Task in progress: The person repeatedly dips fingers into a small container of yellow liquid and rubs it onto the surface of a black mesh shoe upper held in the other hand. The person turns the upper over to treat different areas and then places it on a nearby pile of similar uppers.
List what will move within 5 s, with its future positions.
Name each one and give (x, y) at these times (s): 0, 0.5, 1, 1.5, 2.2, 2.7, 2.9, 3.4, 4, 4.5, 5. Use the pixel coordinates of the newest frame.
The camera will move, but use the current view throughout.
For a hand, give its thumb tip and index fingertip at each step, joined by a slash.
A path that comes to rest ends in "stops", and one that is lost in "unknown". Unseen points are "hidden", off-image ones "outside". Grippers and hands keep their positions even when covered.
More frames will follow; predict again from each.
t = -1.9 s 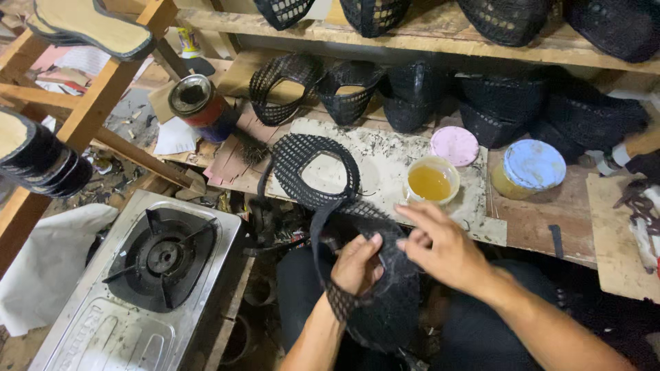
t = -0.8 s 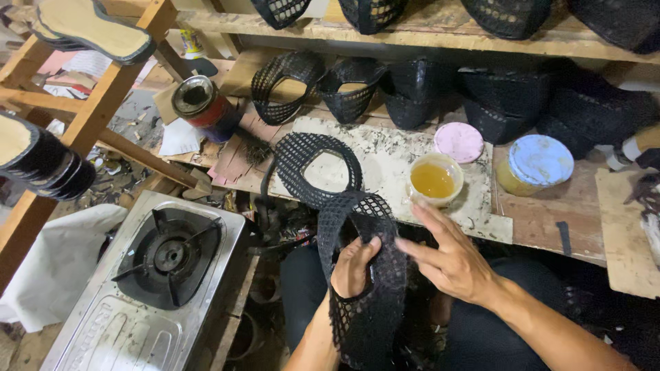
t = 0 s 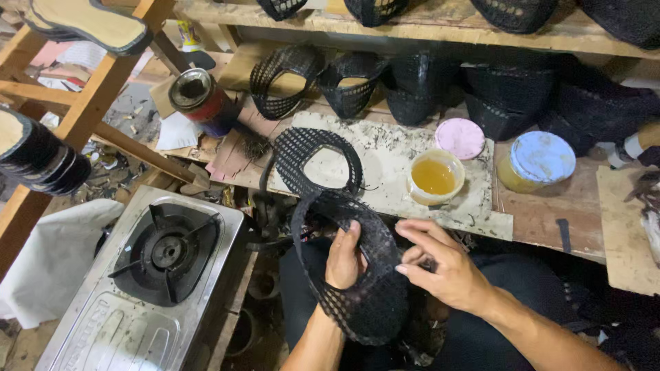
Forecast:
black mesh shoe upper: (361, 273) (356, 276) (358, 281) (359, 282) (357, 292) (357, 298) (361, 300) (356, 297) (345, 300) (349, 305) (343, 310)
left hand: (358, 224)/(370, 214) (366, 244)/(369, 258) (377, 250)/(391, 252) (378, 251)/(392, 250) (376, 260)/(392, 264) (378, 266)/(396, 262) (385, 269)/(401, 264) (381, 267)/(389, 254) (368, 270)/(381, 266) (377, 281)/(393, 270) (370, 279)/(382, 273)
right hand: (407, 265)/(397, 234) (423, 207)/(428, 181) (422, 276)/(403, 256) (432, 270)/(411, 260) (427, 217)/(429, 191) (432, 261)/(402, 247) (433, 257)/(405, 247) (415, 265)/(406, 225) (419, 211)/(424, 177) (429, 272)/(402, 256) (432, 235)/(420, 221)

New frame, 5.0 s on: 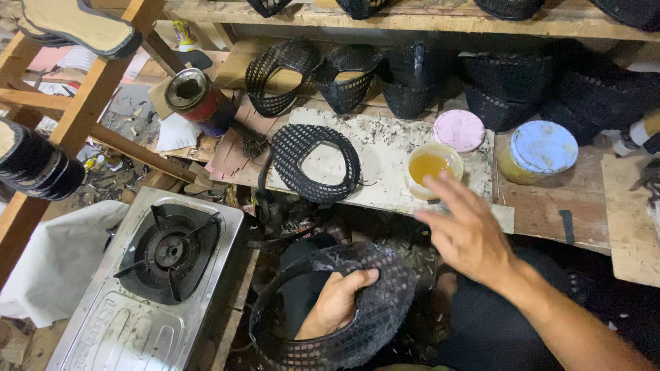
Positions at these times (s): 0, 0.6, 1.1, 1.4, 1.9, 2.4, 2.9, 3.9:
black mesh shoe upper: (345, 306) (345, 298) (344, 298) (342, 297) (344, 298) (346, 257) (363, 113) (349, 61)
left hand: (371, 275)/(383, 269) (365, 267)/(385, 256) (363, 265)/(384, 256) (362, 261)/(385, 255) (350, 252)/(364, 243) (315, 225)/(344, 234) (316, 256)/(303, 235) (350, 219)/(332, 188)
right hand: (433, 230)/(420, 216) (417, 275)/(396, 257) (425, 272)/(408, 262) (424, 277)/(405, 270) (428, 261)/(417, 237) (378, 326)/(414, 253) (393, 150)/(436, 97) (407, 232)/(406, 205)

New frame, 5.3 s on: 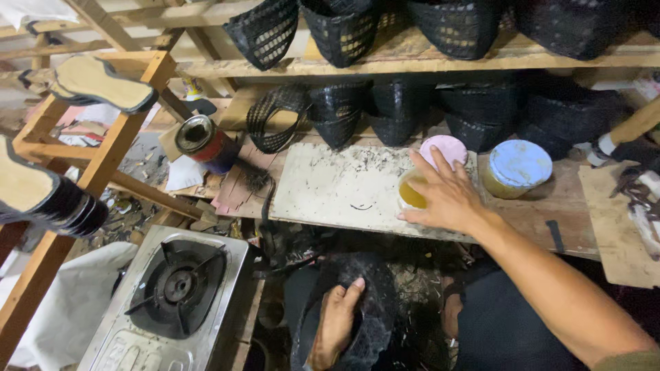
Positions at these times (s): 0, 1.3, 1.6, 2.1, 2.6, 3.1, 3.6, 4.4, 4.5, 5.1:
black mesh shoe upper: (356, 311) (365, 321) (367, 320) (356, 312) (353, 308) (349, 303) (353, 315) (340, 317) (344, 324) (341, 315)
left hand: (359, 281)/(354, 306) (378, 288)/(392, 292) (379, 280)/(390, 295) (363, 269)/(378, 284) (379, 284)/(389, 282) (370, 276)/(381, 272) (371, 288)/(385, 279) (361, 291)/(373, 282) (362, 294)/(376, 284) (363, 297)/(385, 284)
right hand: (403, 218)/(409, 185) (419, 291)/(398, 284) (418, 286)/(398, 280) (417, 290)/(402, 284) (417, 276)/(404, 252) (437, 213)/(443, 198) (423, 273)/(391, 260) (427, 233)/(417, 214) (427, 221)/(430, 204) (424, 290)/(406, 287)

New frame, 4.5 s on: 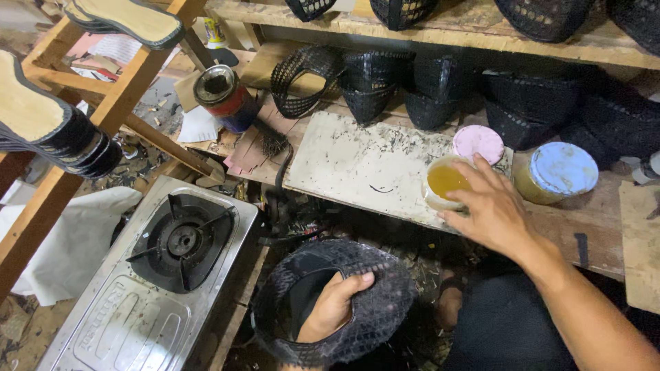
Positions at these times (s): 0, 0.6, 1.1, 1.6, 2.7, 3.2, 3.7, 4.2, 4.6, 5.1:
black mesh shoe upper: (345, 303) (345, 295) (351, 302) (350, 305) (352, 290) (361, 288) (366, 292) (372, 276) (363, 281) (373, 283)
left hand: (366, 276)/(382, 269) (368, 279)/(392, 270) (350, 257)/(360, 253) (360, 266)/(370, 255) (344, 245)/(359, 243) (372, 271)/(376, 254) (377, 271)/(385, 260) (385, 265)/(387, 275) (374, 264)/(360, 281) (391, 273)/(391, 284)
right hand: (445, 213)/(450, 196) (431, 282)/(415, 277) (444, 222)/(435, 206) (437, 243)/(438, 230) (443, 224)/(441, 205) (411, 278)/(397, 254) (427, 274)/(403, 261) (415, 263)/(407, 230) (448, 202)/(457, 193) (424, 274)/(410, 253)

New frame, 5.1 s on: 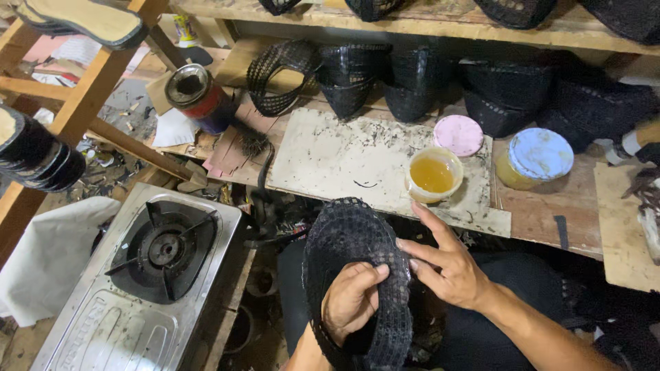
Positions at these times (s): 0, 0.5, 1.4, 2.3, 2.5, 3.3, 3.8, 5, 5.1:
black mesh shoe upper: (363, 278) (361, 275) (351, 260) (361, 260) (349, 249) (352, 269) (355, 256) (380, 275) (385, 277)
left hand: (380, 267)/(380, 278) (373, 256)/(361, 275) (366, 253)/(375, 252) (373, 249)/(384, 244) (364, 236)/(375, 235) (354, 257)/(361, 255) (380, 262)/(390, 261) (372, 260)/(380, 260) (371, 262)/(381, 262)
right hand: (412, 266)/(398, 246) (419, 272)/(398, 264) (432, 201)/(445, 190) (420, 271)/(396, 258) (411, 280)/(395, 266) (428, 196)/(439, 180) (418, 277)/(395, 258) (418, 281)/(397, 262) (414, 287)/(396, 279)

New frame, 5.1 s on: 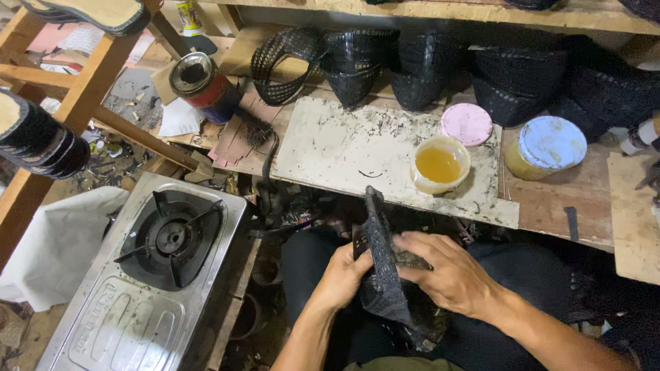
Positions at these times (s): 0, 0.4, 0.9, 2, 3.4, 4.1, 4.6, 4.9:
black mesh shoe upper: (389, 268) (380, 278) (378, 273) (351, 286) (382, 278) (381, 277) (377, 275) (343, 271)
left hand: (375, 253)/(385, 253) (372, 252)/(382, 250) (361, 245)/(370, 244) (354, 237)/(359, 234) (365, 214)/(377, 210) (380, 220)/(391, 217) (373, 223)/(374, 234) (358, 225)/(367, 228)
right hand: (418, 278)/(400, 269) (423, 257)/(403, 259) (425, 203)/(432, 197) (425, 196)/(432, 166) (406, 259)/(402, 221) (417, 240)/(394, 212) (441, 208)/(432, 190) (435, 191)/(444, 184)

